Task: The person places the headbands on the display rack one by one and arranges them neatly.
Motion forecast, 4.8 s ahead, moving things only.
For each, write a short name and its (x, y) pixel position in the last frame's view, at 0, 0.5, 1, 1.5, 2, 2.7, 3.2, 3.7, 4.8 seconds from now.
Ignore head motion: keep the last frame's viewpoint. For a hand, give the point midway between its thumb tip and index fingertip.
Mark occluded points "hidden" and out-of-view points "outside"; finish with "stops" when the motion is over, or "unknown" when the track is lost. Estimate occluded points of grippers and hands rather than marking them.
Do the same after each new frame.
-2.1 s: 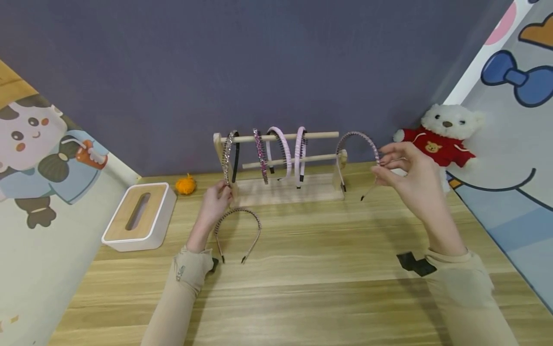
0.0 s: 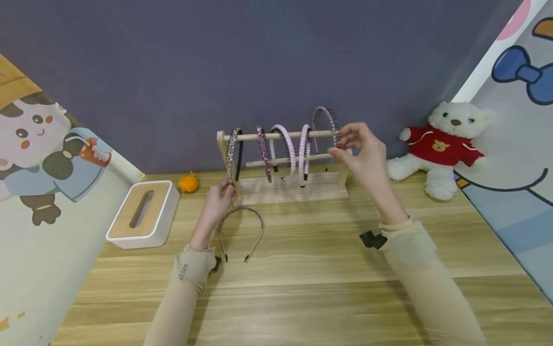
purple beaded headband: (324, 135) (317, 145) (316, 149) stops
pink and black twisted headband: (240, 229) (240, 229) (240, 229) (240, 229) (240, 229) (240, 229) (241, 228) (246, 235) (259, 231)
right hand: (340, 142) (332, 153) (331, 158) (336, 159) (285, 202) (255, 217) (259, 220) (269, 218) (275, 213)

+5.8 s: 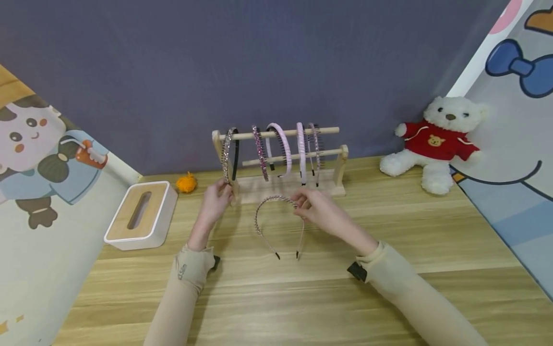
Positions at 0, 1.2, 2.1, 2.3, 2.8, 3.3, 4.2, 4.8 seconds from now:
pink and black twisted headband: (280, 221) (325, 215) (351, 204) (356, 201) (364, 183) (365, 154) (351, 124) (336, 125)
right hand: (295, 208) (345, 206) (376, 200) (379, 197) (385, 182) (382, 157) (365, 130) (347, 128)

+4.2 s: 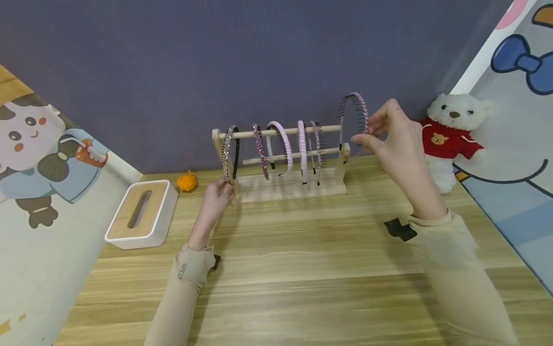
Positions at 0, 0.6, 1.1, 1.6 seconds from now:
pink and black twisted headband: (353, 123) (337, 123) (331, 132) (328, 141)
right hand: (368, 128) (349, 126) (342, 135) (338, 143)

